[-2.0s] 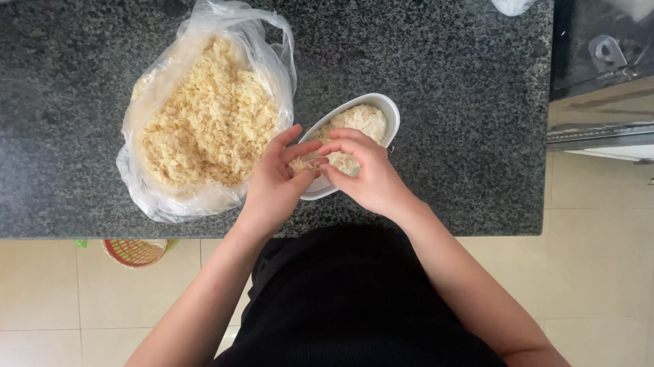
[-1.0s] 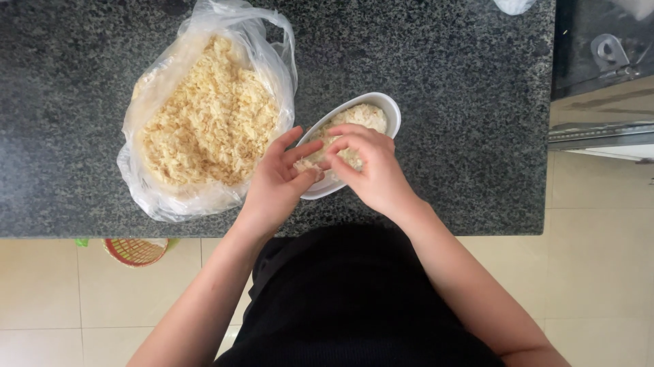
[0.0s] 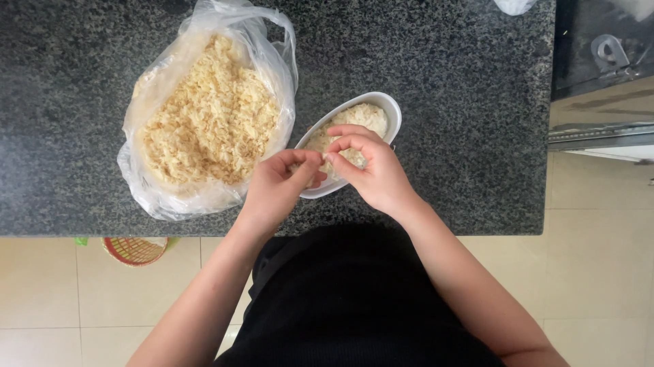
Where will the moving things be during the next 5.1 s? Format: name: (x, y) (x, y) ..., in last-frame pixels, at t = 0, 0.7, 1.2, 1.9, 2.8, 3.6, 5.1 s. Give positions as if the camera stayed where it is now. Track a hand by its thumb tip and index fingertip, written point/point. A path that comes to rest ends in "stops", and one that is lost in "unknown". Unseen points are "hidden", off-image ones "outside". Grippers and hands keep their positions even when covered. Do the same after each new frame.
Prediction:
left hand: (315, 159)/(320, 162) (318, 169)/(314, 167) (320, 170)/(316, 169) (298, 151)/(316, 151) (315, 167)/(307, 138) (313, 165)/(311, 143) (314, 164)/(308, 138)
right hand: (331, 159)/(332, 154) (327, 168)/(334, 164) (326, 165)/(331, 161) (332, 157)/(332, 152) (325, 168)/(329, 161) (346, 142)/(343, 135) (330, 157)/(332, 158)

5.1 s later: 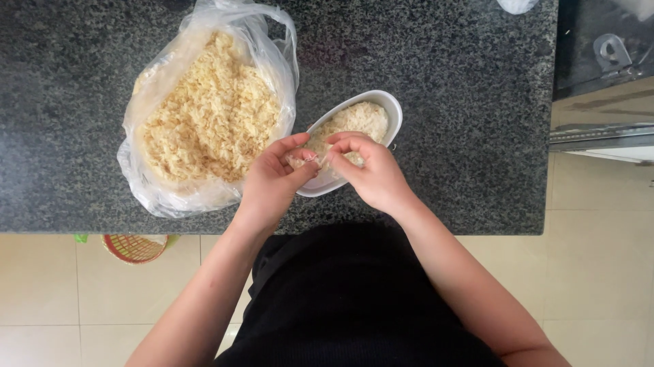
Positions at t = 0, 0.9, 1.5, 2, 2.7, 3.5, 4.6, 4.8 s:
right hand: (331, 157)/(333, 158) (334, 154)/(338, 151) (329, 159)/(333, 153) (328, 162)/(330, 156) (341, 148)/(345, 131) (326, 164)/(330, 158) (349, 140)/(349, 136) (345, 144)/(348, 143)

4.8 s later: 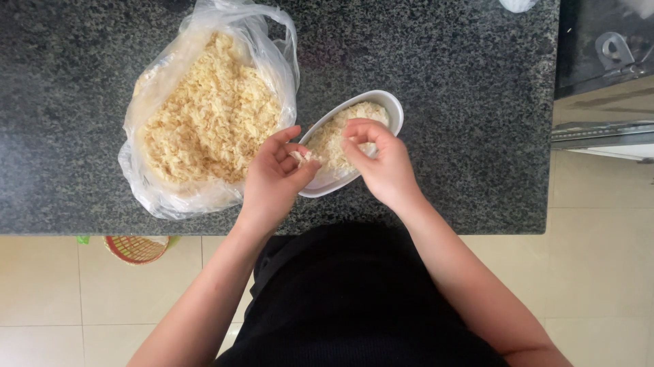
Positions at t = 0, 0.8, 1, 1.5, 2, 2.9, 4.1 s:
right hand: (345, 145)/(348, 144) (331, 157)/(329, 146) (330, 157)/(330, 154) (325, 162)/(330, 156) (338, 150)/(337, 144) (321, 168)/(316, 164) (343, 148)/(342, 149)

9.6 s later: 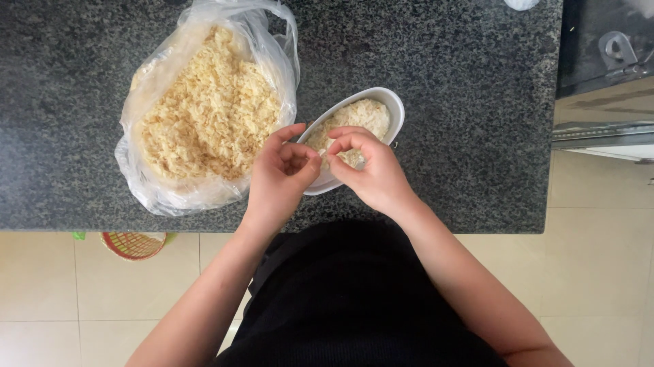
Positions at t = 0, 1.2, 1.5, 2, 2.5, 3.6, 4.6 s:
small clump of pale shredded chicken: hidden hidden hidden hidden hidden (210, 147) (316, 145)
left hand: (317, 160)/(302, 129) (319, 164)/(298, 121) (312, 159)/(294, 124) (312, 159)/(311, 135) (309, 166)/(303, 144) (220, 140)/(214, 141) (315, 154)/(309, 135)
right hand: (330, 160)/(334, 157) (337, 153)/(338, 156) (347, 144)/(347, 143) (350, 139)/(345, 130) (325, 141)/(323, 144) (323, 144)/(320, 135) (329, 154)/(331, 145)

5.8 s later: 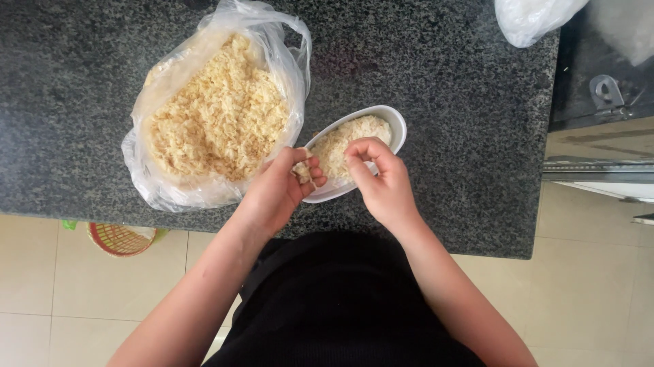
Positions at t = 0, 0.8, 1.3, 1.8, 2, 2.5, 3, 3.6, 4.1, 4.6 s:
small clump of pale shredded chicken: (304, 170) (309, 172) (311, 172) (310, 170) (307, 172) (302, 173) (301, 173) (311, 169) (328, 167) (306, 173)
left hand: (300, 151)/(308, 153) (326, 166)/(331, 169) (327, 168)/(331, 170) (322, 169)/(328, 169) (325, 170)/(328, 171) (323, 169)/(327, 169) (326, 168)/(326, 170) (304, 163)/(315, 146) (318, 163)/(327, 166) (324, 174)/(319, 175)
right hand: (350, 159)/(349, 160) (341, 166)/(344, 165) (342, 164)/(348, 163) (339, 171)/(339, 166) (340, 168)/(343, 167) (341, 166)/(340, 161) (354, 156)/(360, 152) (321, 189)/(332, 172) (339, 165)/(341, 164) (332, 173)/(337, 167)

